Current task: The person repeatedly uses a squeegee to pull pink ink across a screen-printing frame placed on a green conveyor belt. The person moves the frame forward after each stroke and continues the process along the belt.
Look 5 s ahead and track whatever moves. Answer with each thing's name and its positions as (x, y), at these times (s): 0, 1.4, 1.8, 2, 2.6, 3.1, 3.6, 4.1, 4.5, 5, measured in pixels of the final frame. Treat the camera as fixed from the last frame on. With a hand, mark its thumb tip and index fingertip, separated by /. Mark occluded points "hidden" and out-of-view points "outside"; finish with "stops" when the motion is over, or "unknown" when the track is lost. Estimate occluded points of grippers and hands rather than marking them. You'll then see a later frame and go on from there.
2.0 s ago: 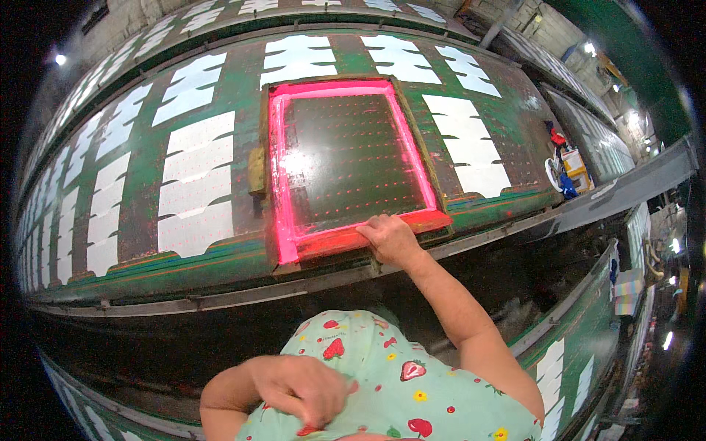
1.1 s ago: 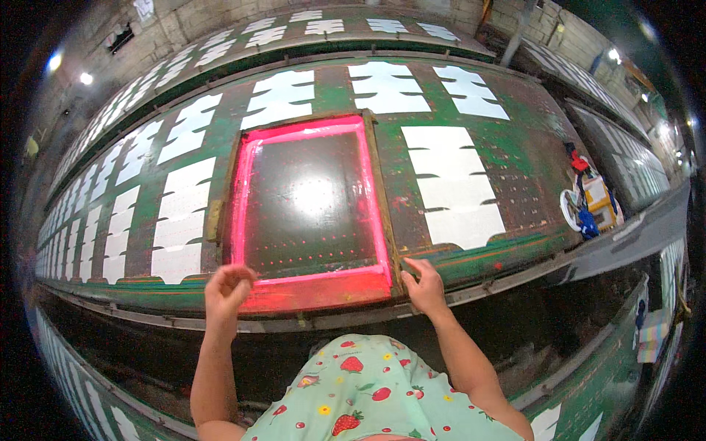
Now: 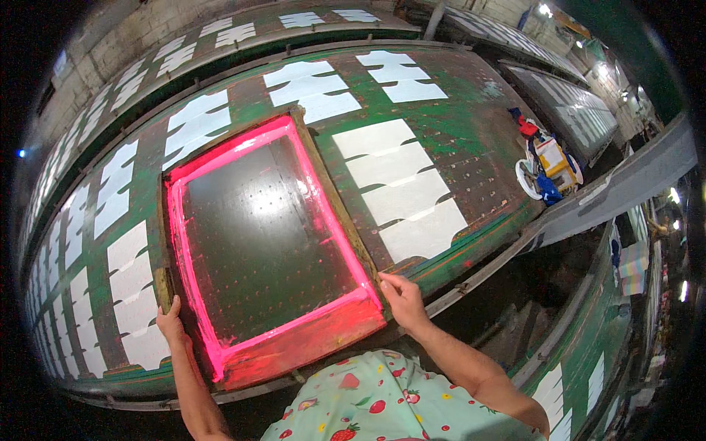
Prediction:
wooden screen-printing frame with pink ink: (265, 243) (406, 196) (396, 192) (399, 194) (396, 193) (396, 193) (396, 193) (396, 193) (396, 193) (399, 200)
red wooden squeegee: (307, 344) (454, 269) (452, 262) (453, 258) (435, 232) (389, 144) (371, 118) (391, 148) (438, 228) (455, 274)
left hand: (176, 295)/(171, 292) (324, 240)/(311, 240) (335, 229)/(312, 235) (328, 227)/(311, 228) (325, 233)/(312, 230) (317, 247)/(309, 243) (316, 256)/(311, 254) (315, 249)/(312, 247) (321, 236)/(304, 234) (328, 229)/(306, 229)
right hand: (382, 284)/(380, 275) (482, 254)/(480, 237) (464, 265)/(451, 258) (464, 259)/(447, 253) (445, 235)/(428, 225) (392, 148)/(379, 143) (376, 120)/(361, 118) (394, 151)/(383, 147) (441, 230)/(432, 226) (447, 290)/(444, 268)

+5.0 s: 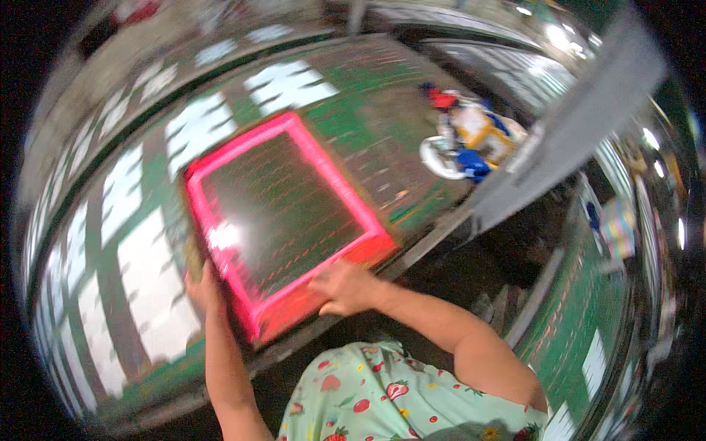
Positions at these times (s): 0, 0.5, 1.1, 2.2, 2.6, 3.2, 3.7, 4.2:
wooden screen-printing frame with pink ink: (278, 218) (281, 212) (285, 192) (604, 257) (586, 359) (533, 405) (518, 412) (514, 407)
red wooden squeegee: (327, 291) (319, 283) (326, 263) (514, 375) (525, 394) (509, 371) (487, 377) (483, 377)
left hand: (207, 262)/(196, 263) (206, 251)/(198, 251) (196, 244)/(185, 238) (498, 155)/(493, 136) (598, 268)/(598, 254) (567, 346)/(568, 343) (549, 359)/(551, 353) (548, 362)/(550, 356)
right hand: (324, 310)/(316, 286) (370, 228)/(371, 229) (379, 192)/(383, 220) (558, 394)/(555, 387) outside (473, 436)/(464, 440) outside outside

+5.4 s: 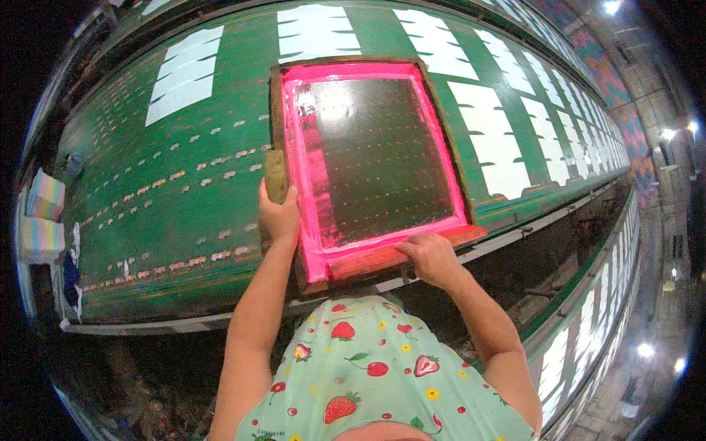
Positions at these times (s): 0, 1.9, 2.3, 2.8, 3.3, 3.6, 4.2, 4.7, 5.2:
wooden screen-printing frame with pink ink: (370, 163) (370, 163) (370, 163) (370, 163) (364, 163) (364, 163) (390, 151) (456, 146) (474, 148)
red wooden squeegee: (406, 252) (382, 149) (403, 236) (409, 250) (392, 257) (396, 259) (427, 243) (496, 223) (510, 217)
left hand: (291, 187)/(269, 179) (264, 195)/(259, 188) (278, 181)/(259, 176) (274, 182)/(256, 182) (267, 188)/(254, 193) (269, 191)/(257, 194) (290, 173)/(281, 170) (414, 159)/(401, 154) (446, 161)/(433, 158)
right hand: (412, 259)/(399, 245) (385, 149)/(371, 145) (405, 240)/(392, 229) (407, 272)/(404, 250) (461, 220)/(456, 214) (461, 217)/(456, 216) (488, 201)/(483, 199) (522, 198)/(518, 195) (535, 196)/(532, 192)

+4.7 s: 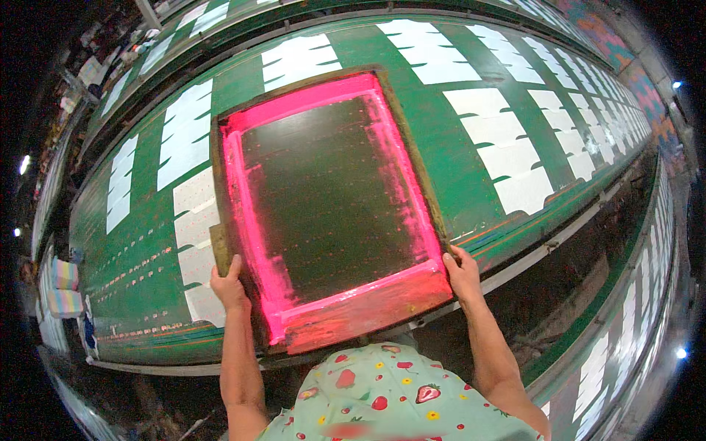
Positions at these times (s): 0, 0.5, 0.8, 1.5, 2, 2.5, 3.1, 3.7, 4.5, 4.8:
wooden screen-printing frame with pink ink: (325, 207) (363, 198) stops
red wooden squeegee: (371, 311) (406, 296) (405, 298) (412, 284) (398, 269) (356, 141) (345, 106) (381, 201) (408, 300) (400, 294)
left hand: (237, 256)/(229, 251) (277, 247)/(268, 244) (283, 243)/(273, 245) (277, 238)/(264, 234) (278, 241)/(265, 233) (274, 251)/(261, 242) (271, 256)/(260, 250) (272, 244)/(260, 237) (281, 237)/(262, 235) (272, 239)/(261, 241)
right hand: (444, 256)/(445, 249) (479, 244)/(479, 235) (466, 269)/(469, 249) (418, 292)/(403, 282) (401, 273)/(384, 261) (356, 145)/(343, 140) (344, 107)/(338, 105) (384, 203)/(373, 199) (406, 323)/(402, 299) (466, 267)/(468, 249)

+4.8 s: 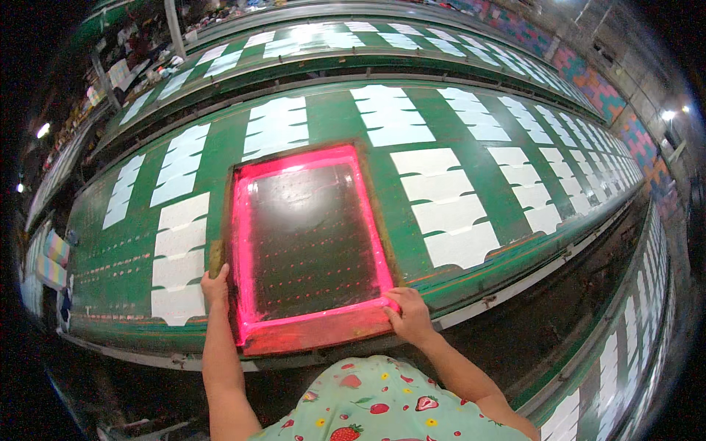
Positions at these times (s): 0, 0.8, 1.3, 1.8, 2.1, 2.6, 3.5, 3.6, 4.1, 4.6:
wooden screen-printing frame with pink ink: (309, 247) (312, 250) (353, 228) (423, 220) (431, 218) (436, 219) stops
red wooden squeegee: (320, 331) (322, 337) (386, 314) (473, 292) (480, 285) (485, 281) (481, 276) (474, 262) (435, 172) (422, 145)
left hand: (226, 265)/(218, 266) (220, 269)/(217, 267) (262, 252)/(252, 250) (364, 243)/(351, 240) (376, 240)/(362, 238) (379, 241)/(363, 242) (479, 405)/(486, 400) (488, 387)/(492, 388) (518, 325)/(517, 331) (532, 291)/(529, 296)
right hand: (382, 312)/(385, 296) (396, 288)/(399, 281) (448, 265)/(452, 251) (506, 254)/(507, 246) (514, 253)/(513, 244) (497, 292)/(487, 281) (487, 286)/(474, 272) (478, 268)/(466, 257) (435, 175)/(430, 172) (426, 149)/(417, 144)

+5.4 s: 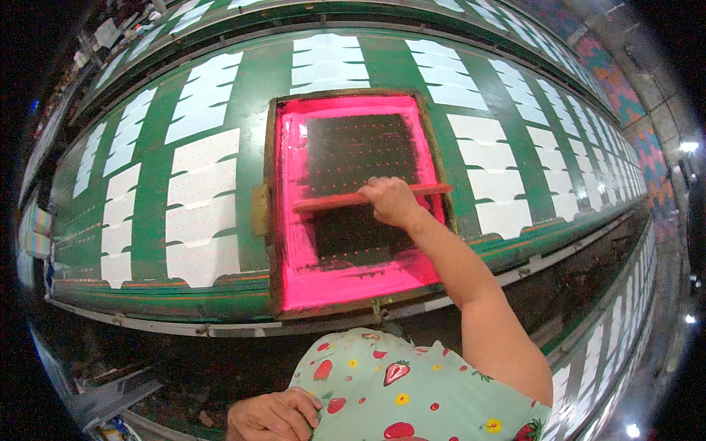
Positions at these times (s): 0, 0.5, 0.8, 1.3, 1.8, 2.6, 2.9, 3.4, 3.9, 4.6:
wooden screen-printing frame with pink ink: (360, 196) (360, 196) (360, 196) (360, 196) (360, 195) (365, 190) (415, 178) (479, 182) (495, 182) (498, 185)
red wooden squeegee: (373, 197) (385, 283) (390, 293) (408, 290) (390, 288) (393, 289) (445, 269) (502, 260) (513, 257) (521, 246)
left hand: outside outside outside (494, 414)/(496, 410) (285, 255)/(268, 248) (262, 213)/(254, 213) (321, 194)/(308, 193) (425, 197)/(412, 198) (435, 197)/(420, 199) (435, 194)/(417, 188)
right hand: (375, 203)/(366, 195) (384, 289)/(379, 276) (381, 313)/(382, 292) (463, 290)/(465, 279) (457, 258)/(458, 246) (467, 253)/(463, 249) (499, 235)/(496, 232) (532, 233)/(530, 230) (541, 240)/(543, 227) (522, 253)/(512, 243)

